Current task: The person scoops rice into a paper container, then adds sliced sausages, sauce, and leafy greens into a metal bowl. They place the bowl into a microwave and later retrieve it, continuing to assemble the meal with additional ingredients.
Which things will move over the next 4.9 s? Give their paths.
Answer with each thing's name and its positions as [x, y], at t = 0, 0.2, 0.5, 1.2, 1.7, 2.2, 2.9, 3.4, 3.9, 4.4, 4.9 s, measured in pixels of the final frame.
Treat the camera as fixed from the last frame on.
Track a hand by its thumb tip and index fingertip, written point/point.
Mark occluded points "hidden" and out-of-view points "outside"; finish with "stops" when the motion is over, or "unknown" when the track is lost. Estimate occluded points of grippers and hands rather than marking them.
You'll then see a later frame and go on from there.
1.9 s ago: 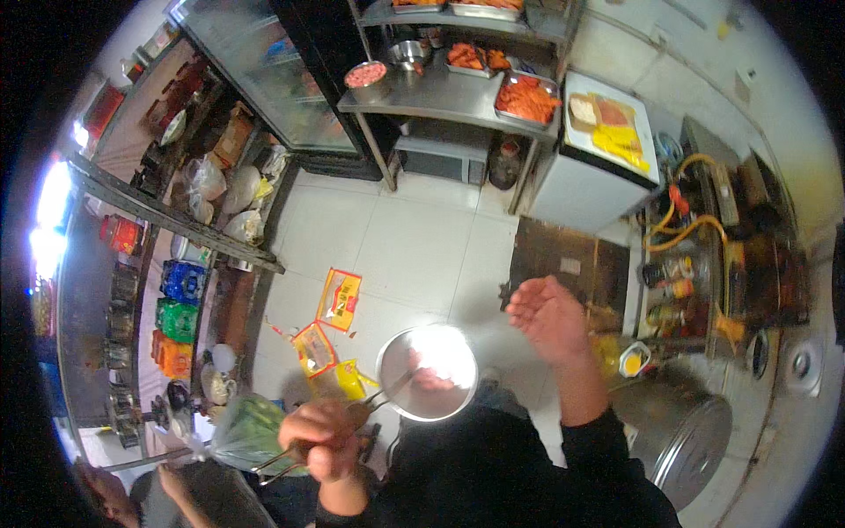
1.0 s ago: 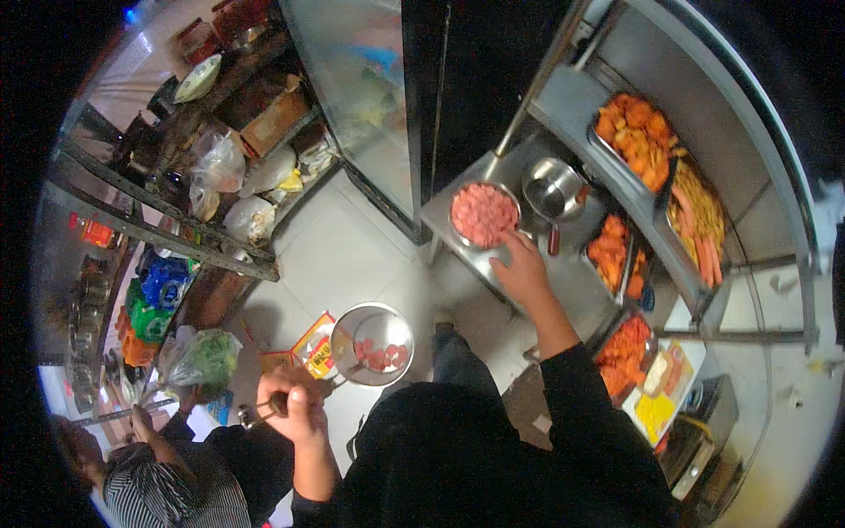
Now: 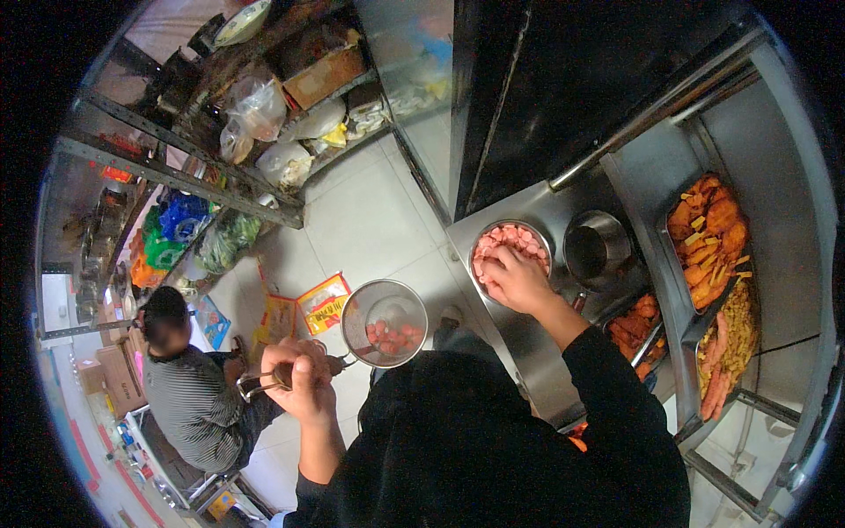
mesh strainer basket with handle: [384, 323] [391, 324] [413, 318] [401, 327] [301, 476] outside outside outside outside outside hidden
handful of pink sausage slices: hidden [506, 264] [513, 255] [425, 317] hidden hidden hidden hidden hidden hidden hidden
left hand: [301, 358]/[297, 363] [314, 355]/[308, 362] [349, 360]/[343, 362] [385, 414]/[370, 400] outside outside outside outside outside outside outside
right hand: [489, 281]/[487, 271] [491, 279]/[491, 271] [501, 258]/[506, 252] [429, 324]/[423, 303] [413, 352]/[406, 347] [287, 502]/[287, 497] outside outside outside outside outside

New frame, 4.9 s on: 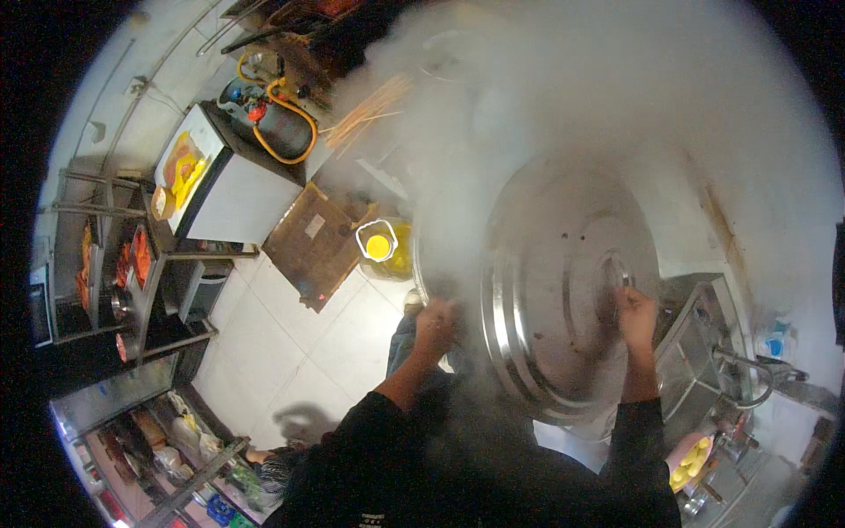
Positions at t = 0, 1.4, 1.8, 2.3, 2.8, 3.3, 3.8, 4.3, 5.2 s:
large steel pot lid: [570, 288] hidden hidden [545, 249] stops
metal tongs: hidden [100, 225] [100, 225] [98, 217] [101, 209] [98, 215] [90, 232] [111, 289] [133, 311]
stainless steel bowl: [117, 307] [117, 307] [117, 307] [117, 307] [117, 307] [119, 308] [126, 313] [123, 318] [126, 331]
small reddish-brown sausage piece: hidden [109, 296] [109, 296] [109, 296] [109, 296] [108, 301] [114, 306] [112, 315] [129, 325]
left hand: [451, 306]/[450, 314] [172, 334]/[167, 326] [156, 366]/[159, 365] [132, 327]/[134, 325] [130, 319]/[135, 313] [133, 314]/[135, 316] [143, 320]/[148, 319] [138, 327]/[144, 328] [144, 338]/[147, 342]
right hand: [618, 290]/[619, 303] [173, 331]/[175, 341] [107, 242]/[103, 221] [106, 228]/[111, 214] [112, 224]/[111, 207] [111, 230]/[106, 214] [98, 241]/[101, 229] [117, 283]/[119, 273] [135, 302]/[134, 300]

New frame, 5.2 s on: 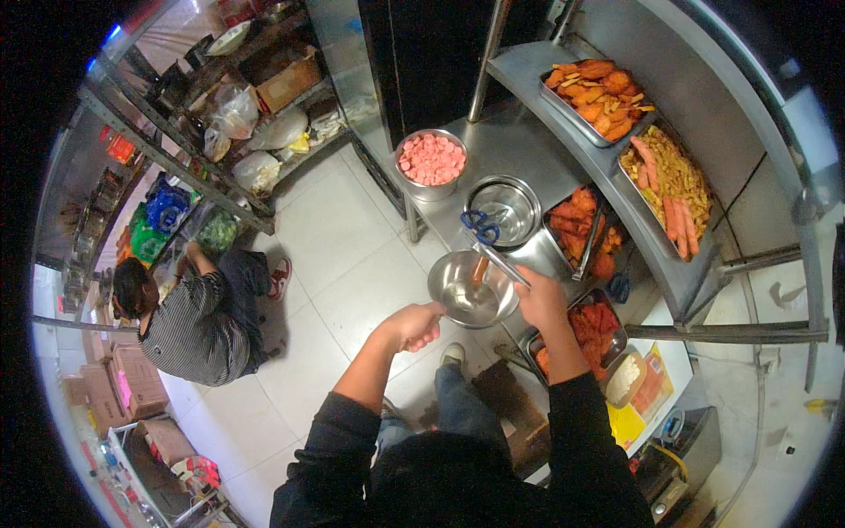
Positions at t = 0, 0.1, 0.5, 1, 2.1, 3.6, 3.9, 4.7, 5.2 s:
metal tongs: [503, 265] [501, 254] [520, 213] [342, 380] outside outside stops
stainless steel bowl: [473, 288] [469, 283] [453, 296] [321, 372] outside outside stops
left hand: [444, 305]/[433, 331] [441, 303]/[432, 327] [418, 330]/[405, 362] [337, 410]/[351, 431] outside outside outside outside outside
right hand: [517, 287]/[519, 268] [516, 276]/[517, 256] [533, 234]/[534, 216] [395, 407]/[380, 371] outside outside stops

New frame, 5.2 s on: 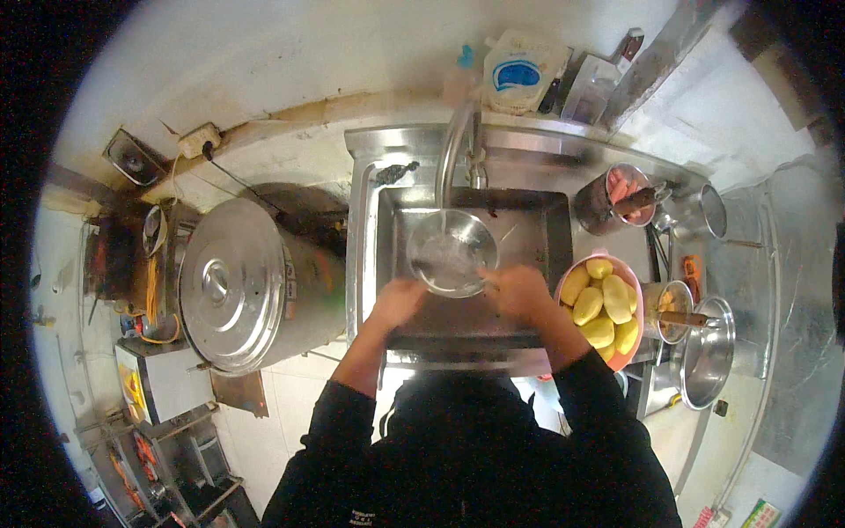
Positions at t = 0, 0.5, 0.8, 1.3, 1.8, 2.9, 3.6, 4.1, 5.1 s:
metal tongs: [469, 268] [487, 262] [450, 279] [458, 263] [446, 294] [504, 288] [536, 289] stops
stainless steel bowl: [452, 253] [439, 251] [437, 254] [438, 265] [431, 242] [394, 239] [450, 235] [431, 236] [466, 238]
left hand: [423, 286]/[414, 304] [410, 281]/[400, 294] [407, 283]/[397, 295] [406, 291]/[396, 298] [407, 278]/[391, 277] [389, 299]/[382, 294] [423, 277]/[428, 301] [420, 283]/[422, 290] [428, 279]/[424, 284]
right hand: [498, 295]/[491, 274] [504, 296]/[511, 279] [473, 315]/[476, 294] [485, 286]/[475, 266] [471, 321]/[468, 314] [521, 327]/[531, 309] [539, 336]/[554, 318] [542, 341]/[556, 322] [545, 335]/[557, 314]

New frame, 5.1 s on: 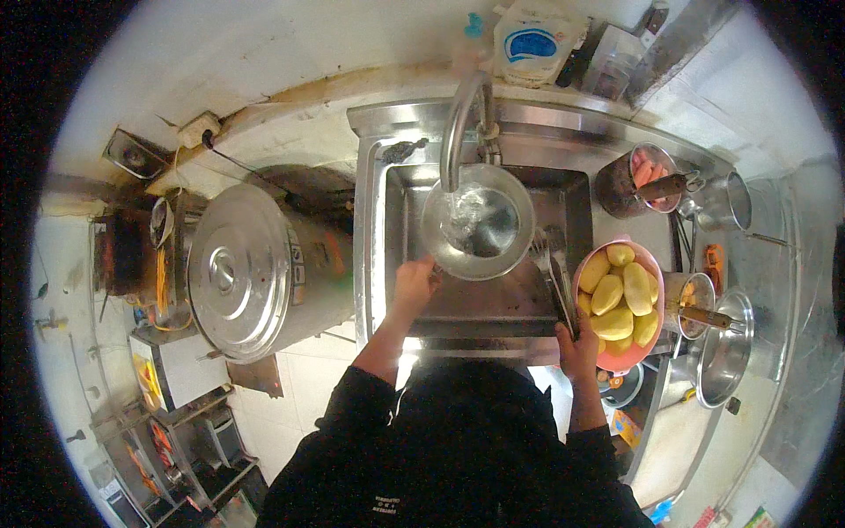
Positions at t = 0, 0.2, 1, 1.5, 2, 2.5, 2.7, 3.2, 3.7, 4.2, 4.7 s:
metal tongs: [554, 279] [556, 275] [539, 263] [538, 273] [493, 263] [466, 263] stops
stainless steel bowl: [478, 222] [446, 218] [424, 257] [396, 220] [459, 223] [458, 227] stops
faucet lever handle: hidden hidden hidden hidden hidden [490, 149] [490, 149] [503, 186] [503, 173] [499, 172] [506, 161]
left hand: [437, 266]/[433, 270] [419, 275]/[418, 273] [380, 303]/[370, 291] [388, 272]/[397, 295] [439, 262]/[439, 285] [437, 266]/[432, 290] stops
right hand: [560, 328]/[573, 305] [560, 323]/[575, 302] [548, 314]/[559, 294] [548, 322]/[562, 302] [514, 306]/[528, 274] [519, 298]/[523, 280] [518, 301]/[523, 284] [515, 183]/[520, 179] [507, 182]/[516, 183] [507, 180]/[516, 183] [513, 158]/[523, 151]

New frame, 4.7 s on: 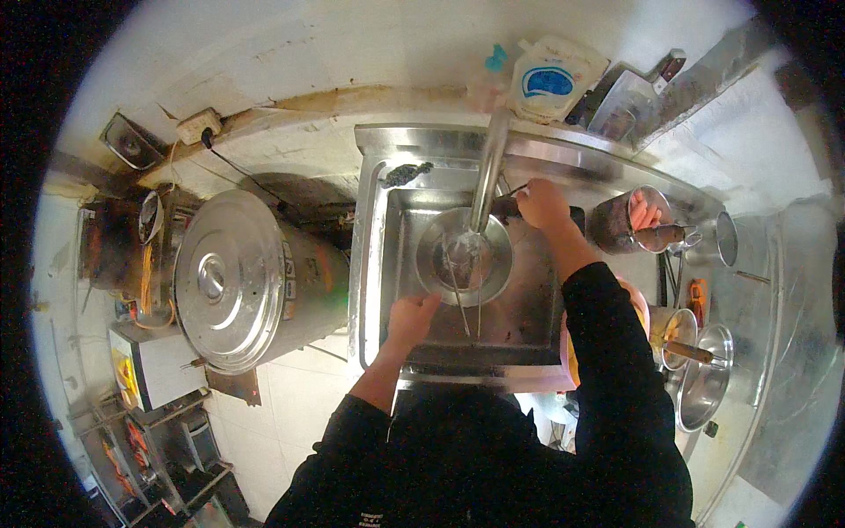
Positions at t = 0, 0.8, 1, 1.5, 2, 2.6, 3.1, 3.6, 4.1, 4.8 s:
metal tongs: [466, 288] [430, 371] [395, 412] [334, 521] outside outside outside outside outside outside
stainless steel bowl: [463, 256] [417, 341] [374, 400] [319, 520] outside outside outside outside outside outside
left hand: [436, 295]/[429, 309] [403, 396]/[408, 400] [384, 443]/[403, 451] outside outside outside outside outside outside outside
right hand: [518, 189]/[527, 182] [489, 376]/[487, 352] [465, 364]/[452, 345] [346, 448]/[335, 439] [286, 448]/[290, 447] [217, 507]/[217, 504] [223, 511]/[223, 506] outside outside outside

